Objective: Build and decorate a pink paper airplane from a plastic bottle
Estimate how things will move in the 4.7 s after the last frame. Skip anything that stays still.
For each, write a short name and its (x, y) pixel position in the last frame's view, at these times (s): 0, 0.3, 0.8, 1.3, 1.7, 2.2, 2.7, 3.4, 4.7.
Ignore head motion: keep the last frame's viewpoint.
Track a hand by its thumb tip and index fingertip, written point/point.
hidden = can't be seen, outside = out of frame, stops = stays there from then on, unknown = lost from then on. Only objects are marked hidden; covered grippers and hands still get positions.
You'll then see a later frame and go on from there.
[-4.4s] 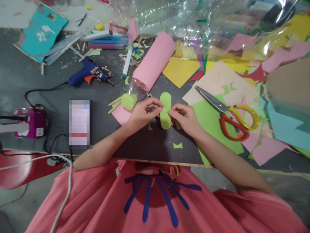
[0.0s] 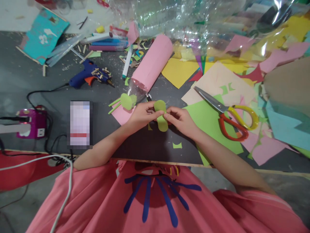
left hand: (166, 113)/(162, 112) (165, 109)/(158, 110) (166, 110)/(158, 109) (167, 112)/(160, 111) (169, 116)/(160, 113) (170, 116)/(159, 114) (168, 116)/(161, 114) (166, 116)/(164, 114) (160, 115)/(165, 115)
right hand: (160, 115)/(166, 120) (163, 112)/(169, 119) (161, 114)/(169, 118) (161, 113)/(168, 118) (161, 112)/(168, 118) (161, 114)/(167, 118) (162, 114)/(169, 119) (164, 114)/(167, 118) (165, 112)/(168, 117)

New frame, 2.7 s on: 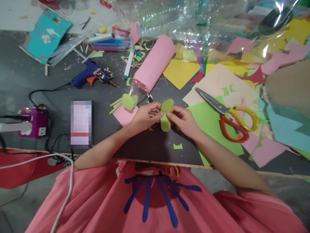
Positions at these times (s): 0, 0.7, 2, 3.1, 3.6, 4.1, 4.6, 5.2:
green paper tail piece: (166, 115) (166, 119) (166, 119) (164, 119) (164, 120) (163, 121) (163, 122) (167, 107)
left hand: (169, 117)/(162, 115) (167, 116)/(165, 115) (161, 115)/(166, 116) (167, 111)/(164, 112) (166, 112)/(164, 112) (165, 114)/(162, 117) (164, 116)/(163, 119) (161, 104)/(156, 105)
right hand: (163, 115)/(169, 120) (165, 115)/(168, 119) (166, 112)/(168, 117) (166, 112)/(168, 117) (165, 114)/(169, 118) (162, 116)/(167, 119) (163, 116)/(167, 119) (175, 108)/(175, 112)

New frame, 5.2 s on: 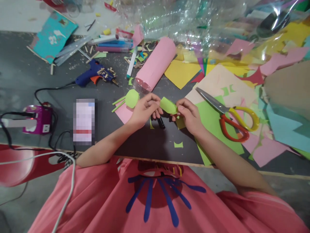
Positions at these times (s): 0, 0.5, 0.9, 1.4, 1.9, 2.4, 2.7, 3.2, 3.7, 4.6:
green paper tail piece: (168, 106) (169, 104) (170, 108) (172, 110) (169, 113) (178, 107) (177, 107) (165, 122) (160, 136) (187, 105)
plastic bottle wrapped in pink paper: (153, 69) (153, 69) (153, 69) (153, 69) (153, 69) (153, 69) (162, 72) (174, 76) (157, 40) (169, 81)
black marker pen: (159, 119) (159, 119) (159, 119) (159, 119) (159, 119) (159, 119) (159, 119) (159, 115) (159, 111) (193, 80)
left hand: (163, 103)/(158, 104) (164, 105)/(156, 105) (165, 108)/(160, 109) (163, 112)/(164, 115) (165, 115)/(167, 121) (123, 76)/(131, 70) (146, 88)/(152, 83) (158, 105)/(152, 80) (146, 88)/(135, 70) (160, 102)/(159, 86)
right hand: (176, 106)/(176, 111) (175, 108)/(174, 109) (173, 112)/(172, 109) (170, 113)/(167, 114) (170, 113)/(169, 115) (174, 105)/(175, 108) (173, 106)/(174, 109) (163, 121)/(163, 123) (157, 130)/(157, 135) (185, 100)/(182, 103)

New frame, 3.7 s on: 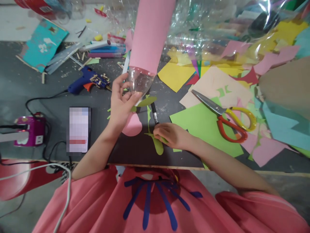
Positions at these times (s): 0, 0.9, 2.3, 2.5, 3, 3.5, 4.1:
green paper tail piece: (158, 142) (183, 109) (182, 112) (183, 110) (169, 117) (165, 116) (165, 116)
plastic bottle wrapped in pink paper: (149, 45) (164, 85) (162, 99) stops
black marker pen: (155, 116) (187, 85) stops
left hand: (141, 95)/(129, 76) (156, 107)/(155, 91) (160, 110)/(151, 87) (160, 111)/(152, 87) (159, 110)/(151, 87) (151, 104)/(148, 87) (97, 85)/(85, 79)
right hand: (155, 136)/(155, 141) (181, 104)/(179, 107) (184, 108)/(180, 112) (185, 109)/(182, 110) (169, 118)/(168, 120) (167, 123)/(164, 123) (167, 122)/(165, 122)

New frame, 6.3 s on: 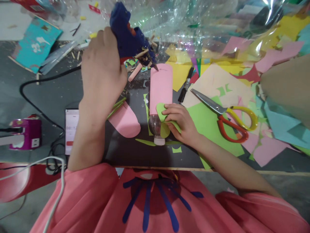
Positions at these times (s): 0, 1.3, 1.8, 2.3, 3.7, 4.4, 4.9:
green paper tail piece: (163, 116) (163, 116) (163, 116) (164, 117) (171, 114) (173, 111) (189, 49)
plastic bottle wrapped in pink paper: (161, 98) (161, 98) (161, 98) (162, 98) (160, 104) (160, 106) (161, 107)
blue hot glue gun: (130, 39) (132, 41) (95, 61) (69, 76) stops
right hand: (165, 124)/(164, 123) (166, 124)/(163, 124) (166, 123)/(164, 123) (166, 125)/(163, 123) (173, 112)/(170, 113) (175, 110)/(173, 111) (187, 53)/(194, 52)

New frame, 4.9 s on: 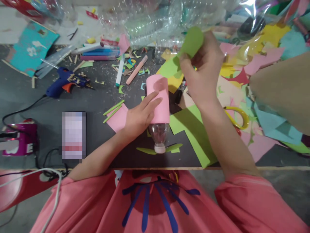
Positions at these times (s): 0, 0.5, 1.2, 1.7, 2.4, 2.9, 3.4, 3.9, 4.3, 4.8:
green paper tail piece: (183, 55) (154, 74) (151, 75) (156, 81) (155, 84) (155, 84) (157, 85) stops
left hand: (150, 110)/(161, 100) (150, 110)/(160, 101) (150, 110)/(159, 100) (155, 113)/(161, 100) (155, 107)/(151, 91) (155, 106)/(154, 91) (157, 106)/(154, 89) (159, 106)/(153, 89) (160, 106)/(156, 86) (158, 105)/(156, 85)
right hand: (182, 58)/(188, 58) (159, 74)/(160, 71) (144, 76)/(149, 70) (167, 96)/(176, 76) (160, 110)/(163, 89) (160, 109)/(159, 90) (158, 108)/(160, 85) (158, 107)/(158, 85) stops

